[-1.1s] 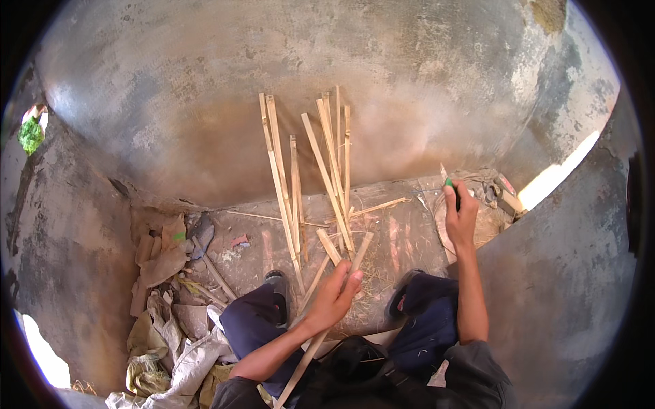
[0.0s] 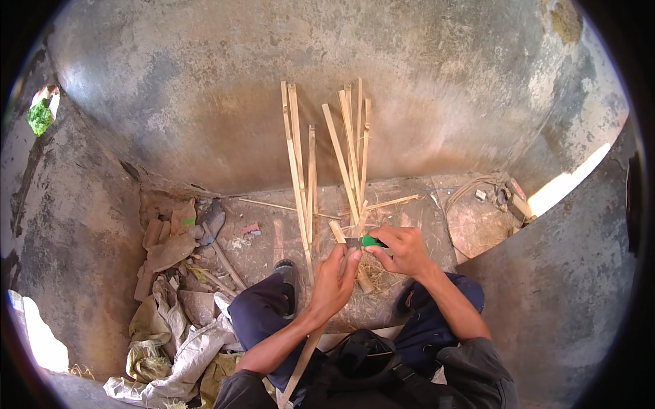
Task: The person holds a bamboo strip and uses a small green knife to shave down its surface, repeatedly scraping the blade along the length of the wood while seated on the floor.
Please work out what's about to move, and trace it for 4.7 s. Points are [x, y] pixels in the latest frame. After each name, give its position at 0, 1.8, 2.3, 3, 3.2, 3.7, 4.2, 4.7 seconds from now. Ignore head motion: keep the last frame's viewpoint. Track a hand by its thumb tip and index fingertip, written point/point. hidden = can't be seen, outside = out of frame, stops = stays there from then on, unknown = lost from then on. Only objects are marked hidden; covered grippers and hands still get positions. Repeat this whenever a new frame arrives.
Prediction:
long bamboo strip: [326, 315] [332, 308] [334, 310] [343, 300] [349, 296] [337, 303] [333, 306] [334, 308]
small green utility knife: [368, 241] [377, 241] [463, 175] [402, 221] [410, 216] [384, 238] [369, 251] [373, 248]
left hand: [357, 254]/[350, 260] [364, 249]/[359, 269] [363, 256]/[357, 279] [356, 252]/[366, 273] [364, 268]/[373, 284] [358, 250]/[364, 269] [364, 256]/[363, 270] [366, 254]/[363, 268]
right hand: [367, 250]/[371, 238] [376, 248]/[380, 239] [456, 178]/[456, 181] [380, 230]/[376, 227] [387, 224]/[382, 221] [383, 244]/[387, 234] [370, 259]/[374, 247] [374, 255]/[378, 245]

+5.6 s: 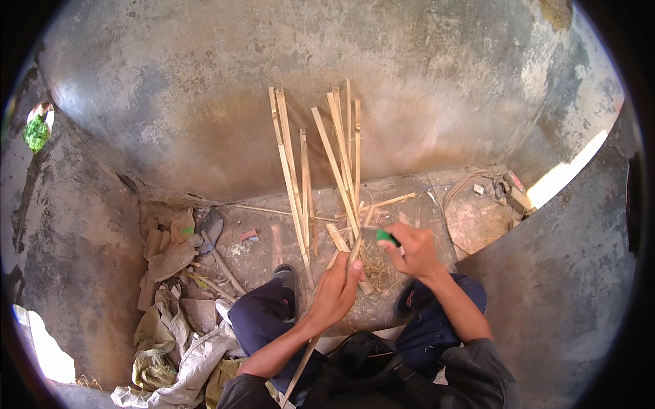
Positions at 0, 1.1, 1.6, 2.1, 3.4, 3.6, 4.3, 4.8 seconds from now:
small green utility knife: [384, 236] [415, 192] [360, 255] [411, 199] [422, 196] [402, 215] [368, 247] [366, 246]
left hand: [360, 264]/[355, 267] [362, 274]/[353, 278] [355, 263]/[345, 261] [361, 275]/[353, 279] [357, 266]/[363, 287] [350, 254]/[364, 280] [357, 259]/[356, 268] [354, 261]/[347, 265]
right hand: [384, 239]/[389, 231] [408, 199]/[412, 197] [359, 263]/[363, 253] [403, 207]/[408, 203] [418, 199]/[419, 198] [399, 218]/[401, 215] [366, 256]/[372, 245] [363, 256]/[368, 244]

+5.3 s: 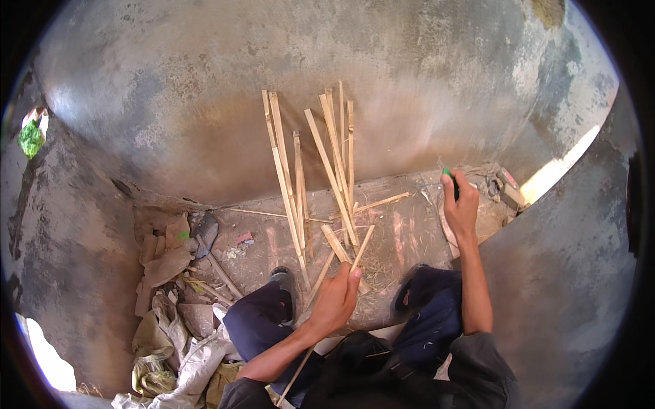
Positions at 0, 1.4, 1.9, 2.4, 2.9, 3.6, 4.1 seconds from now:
small green utility knife: [447, 174] [439, 172] [369, 247] [367, 245] [443, 178] [363, 251] [363, 248]
left hand: [358, 270]/[353, 277] [362, 274]/[355, 277] [358, 263]/[354, 270] [355, 262]/[350, 270] [363, 272]/[356, 282] [351, 257]/[350, 278] [350, 257]/[346, 277]
right hand: [441, 178]/[443, 178] [426, 183]/[430, 183] [367, 254]/[372, 244] [363, 253]/[369, 241] [436, 180]/[436, 181] [361, 259]/[367, 249] [361, 255]/[367, 245]

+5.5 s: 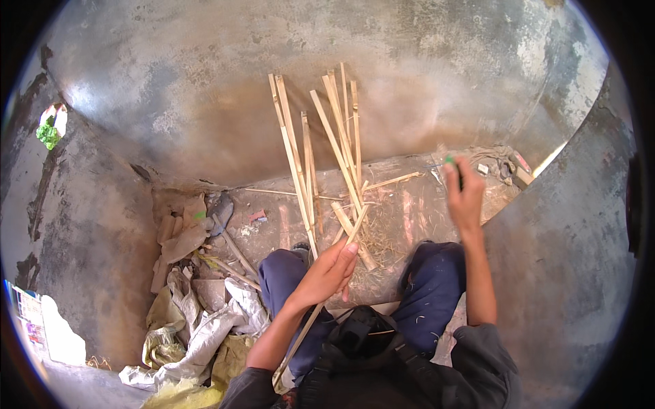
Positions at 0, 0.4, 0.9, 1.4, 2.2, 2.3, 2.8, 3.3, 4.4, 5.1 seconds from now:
small green utility knife: [450, 162] [378, 241] [380, 241] [378, 243] [472, 159] [437, 177] [368, 252] [370, 249] [389, 240] [368, 254]
left hand: [355, 246]/[355, 266] [364, 253]/[364, 258] [365, 258]/[364, 260] [365, 257]/[356, 265] [352, 268]/[356, 284] [347, 262]/[354, 279] [351, 262]/[355, 276] [355, 265]/[353, 269] [353, 270]/[347, 272] [355, 271]/[346, 276]
right hand: [449, 165]/[448, 167] [376, 248]/[379, 237] [377, 248]/[382, 236] [373, 250]/[379, 238] [459, 161]/[465, 163] [437, 184]/[441, 181] [364, 261]/[371, 249] [368, 256]/[375, 244] [383, 245]/[387, 235] [362, 261]/[370, 249]

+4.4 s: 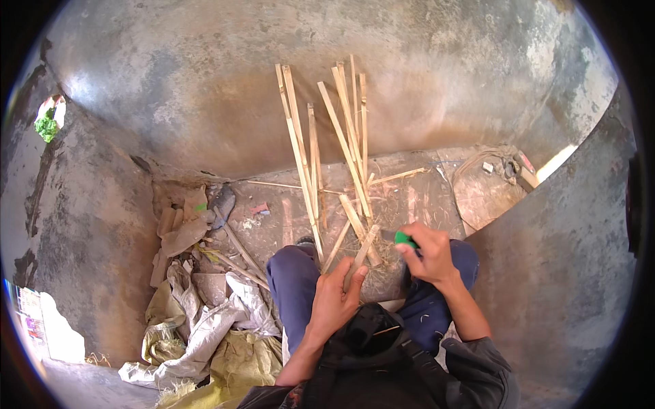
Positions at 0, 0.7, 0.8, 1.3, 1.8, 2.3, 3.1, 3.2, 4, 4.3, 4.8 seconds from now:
long bamboo strip: [343, 289] [345, 294] [345, 293] [336, 299] [346, 296] stops
small green utility knife: [402, 238] [380, 253] [383, 250] [493, 173] [385, 260] [391, 260] [381, 268] [382, 269] [423, 239] [383, 270] [378, 267]
left hand: [364, 268]/[358, 271] [367, 270]/[357, 275] [367, 269]/[357, 275] [356, 286]/[347, 290] [369, 276]/[359, 273] [373, 280]/[361, 283] [372, 280]/[362, 273] [372, 280]/[364, 281] [361, 283]/[359, 300] [363, 281]/[368, 293] [367, 274]/[364, 277]
right hand: [395, 243]/[400, 234] [374, 260]/[383, 248] [376, 257]/[385, 244] [488, 170]/[486, 172] [378, 270]/[385, 254] [382, 271]/[388, 254] [376, 279]/[383, 259] [375, 278]/[384, 258] [417, 244]/[421, 231] [375, 280]/[385, 263] [371, 275]/[383, 260]

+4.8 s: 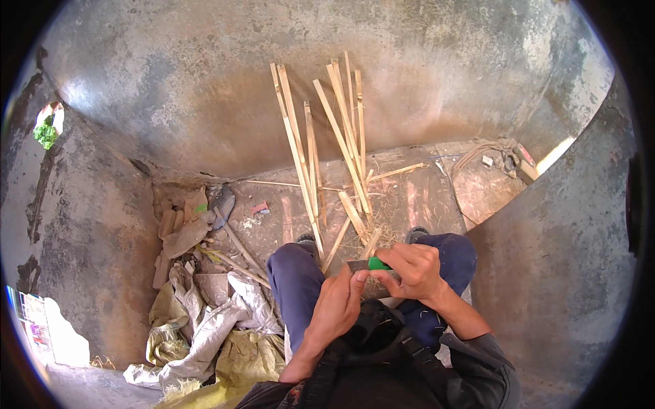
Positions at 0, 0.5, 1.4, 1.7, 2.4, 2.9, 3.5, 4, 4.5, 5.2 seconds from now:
long bamboo strip: [343, 297] [338, 297] [328, 303] [328, 303] [320, 298] [343, 300] [351, 290] [351, 283] stops
small green utility knife: [375, 264] [390, 240] [372, 265] [376, 259] [435, 198] [402, 225] [421, 208] [389, 245] [372, 268] [434, 210]
left hand: [364, 271]/[361, 274] [359, 275]/[355, 276] [360, 275]/[346, 278] [359, 272]/[347, 281] [332, 265]/[339, 293] [349, 253]/[379, 278] [355, 296]/[377, 294] [359, 286]/[358, 298] [360, 280]/[349, 276] [362, 282]/[349, 279]
right hand: [368, 272]/[380, 256] [395, 233]/[404, 222] [365, 276]/[375, 259] [371, 265]/[382, 250] [431, 203]/[430, 201] [375, 236]/[369, 236] [393, 218]/[385, 221] [385, 254]/[392, 241] [368, 277]/[377, 261] [429, 215]/[435, 209]

